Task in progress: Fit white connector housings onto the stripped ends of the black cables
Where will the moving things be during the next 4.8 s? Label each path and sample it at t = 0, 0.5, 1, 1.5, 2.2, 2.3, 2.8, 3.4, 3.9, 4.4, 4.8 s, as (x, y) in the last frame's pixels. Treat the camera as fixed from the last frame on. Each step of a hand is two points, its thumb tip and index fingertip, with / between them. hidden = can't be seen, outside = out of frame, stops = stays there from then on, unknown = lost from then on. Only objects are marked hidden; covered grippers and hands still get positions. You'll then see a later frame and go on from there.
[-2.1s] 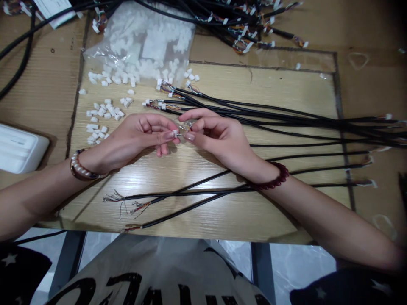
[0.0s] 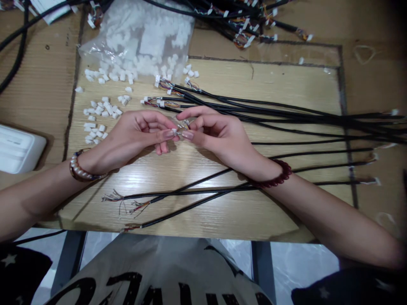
left hand: (181, 134)/(177, 132) (182, 134)/(178, 133) (183, 135)/(178, 135) (188, 140)/(177, 140) (188, 139)/(177, 137) (188, 138)/(178, 137) (190, 140)/(177, 142) (185, 134)/(180, 146) (185, 138)/(181, 144) (186, 141)/(182, 145) (188, 142)/(181, 147)
right hand: (181, 136)/(185, 140) (181, 133)/(188, 140) (182, 131)/(191, 141) (180, 137)/(187, 140) (181, 135)/(189, 138) (181, 135)/(189, 138) (180, 140)/(187, 141) (184, 134)/(187, 137) (182, 140)/(189, 147) (181, 143)/(189, 151) (181, 144)/(190, 152)

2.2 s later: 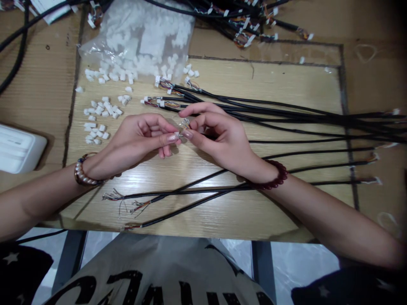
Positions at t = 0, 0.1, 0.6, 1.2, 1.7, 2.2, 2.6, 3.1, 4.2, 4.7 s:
left hand: (188, 139)/(178, 137) (188, 138)/(178, 137) (190, 140)/(177, 142) (185, 134)/(180, 146) (185, 138)/(181, 143) (186, 140)/(182, 145) (188, 142)/(182, 147) (189, 142)/(180, 148) (182, 132)/(176, 139) (180, 131)/(176, 139)
right hand: (181, 134)/(190, 138) (181, 135)/(189, 138) (181, 140)/(187, 141) (184, 134)/(187, 137) (182, 140)/(189, 147) (181, 143)/(189, 150) (181, 144)/(190, 151) (180, 146)/(190, 152) (182, 131)/(188, 134) (181, 130)/(188, 138)

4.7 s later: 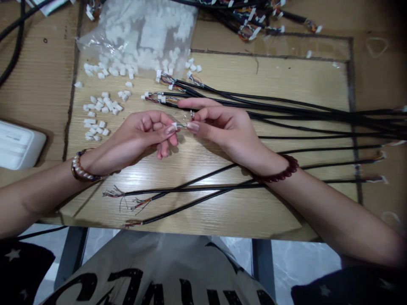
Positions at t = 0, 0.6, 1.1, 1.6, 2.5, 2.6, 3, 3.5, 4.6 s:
white connector housing: (174, 126) (178, 131) stops
left hand: (182, 128)/(177, 135) (181, 135)/(178, 136) (180, 132)/(179, 142) (182, 132)/(179, 143) (192, 135)/(178, 146) (191, 135)/(178, 145) (188, 131)/(178, 145) (190, 135)/(178, 146) (188, 127)/(176, 144)
right hand: (183, 126)/(190, 135) (183, 127)/(191, 137) (182, 137)/(190, 142) (182, 136)/(190, 142) (179, 138)/(185, 141) stops

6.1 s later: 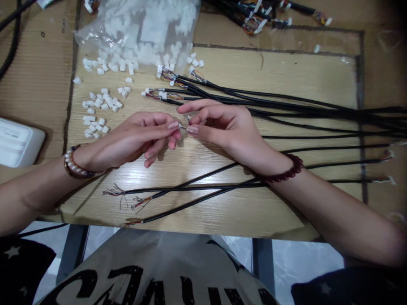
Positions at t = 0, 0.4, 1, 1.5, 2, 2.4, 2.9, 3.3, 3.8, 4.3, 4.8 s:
white connector housing: (177, 128) (178, 132) (181, 133) (181, 135) (181, 136) (181, 137) (181, 137) (178, 127) (177, 128) (176, 132) (176, 136)
left hand: (187, 124)/(180, 141) (188, 125)/(177, 148) (189, 132)/(184, 141) (196, 133)/(185, 143) (196, 137)/(184, 143) (196, 139)/(181, 146) (192, 140)/(180, 145) (186, 124)/(181, 138) (187, 123)/(181, 137) (191, 135)/(181, 132) (186, 127)/(183, 146)
right hand: (184, 129)/(189, 132) (183, 137)/(191, 138) (188, 132)/(195, 139) (185, 135)/(195, 141) (185, 138)/(197, 143) (183, 141)/(193, 145) (182, 142)/(189, 146) (186, 125)/(191, 128) (185, 129)/(189, 134) (184, 129)/(188, 131) (183, 141)/(190, 142)

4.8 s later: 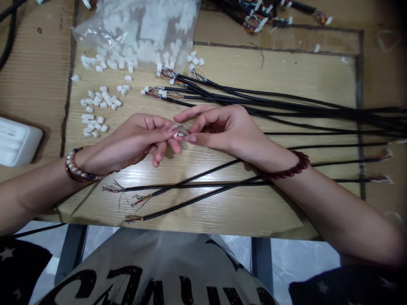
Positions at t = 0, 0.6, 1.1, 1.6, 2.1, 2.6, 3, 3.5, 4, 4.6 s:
left hand: (186, 126)/(182, 144) (189, 126)/(184, 148) (189, 127)/(183, 148) (187, 129)/(183, 150) (193, 126)/(176, 145) (182, 124)/(174, 145) (181, 125)/(176, 146) (185, 124)/(177, 145) (190, 125)/(177, 146) (190, 139)/(182, 143)
right hand: (183, 140)/(189, 141) (180, 141)/(190, 144) (180, 142)/(189, 145) (180, 140)/(187, 144) (182, 133)/(187, 133) (185, 128)/(191, 131) (185, 128)/(190, 131) (186, 126)/(191, 131) (183, 130)/(193, 139) (185, 136)/(196, 142)

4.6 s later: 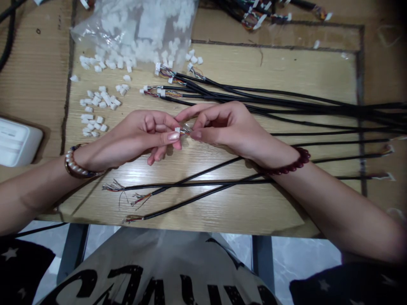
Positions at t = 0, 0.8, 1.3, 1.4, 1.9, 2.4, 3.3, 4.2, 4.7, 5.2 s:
white connector housing: (177, 130) (178, 134) (178, 139) (179, 139) (178, 140) (178, 142) (178, 134) (178, 140) stops
black cable with stripped end: (291, 134) (291, 134) (290, 134) (290, 134) (286, 133) stops
left hand: (189, 137)/(181, 142) (187, 139)/(182, 143) (186, 145)/(183, 146) (186, 147)/(182, 147) (184, 147)/(180, 150) (187, 150)/(180, 153) (189, 141)/(181, 150) (189, 149)/(180, 151) (189, 147)/(178, 153) (187, 145)/(177, 154)
right hand: (184, 135)/(195, 140) (185, 133)/(197, 142) (184, 140)/(195, 144) (183, 139)/(194, 143) (182, 143)/(190, 146) (179, 144)/(189, 146) (189, 135)/(196, 139) (182, 147)/(194, 146) (182, 148)/(195, 146) (181, 143)/(191, 145)

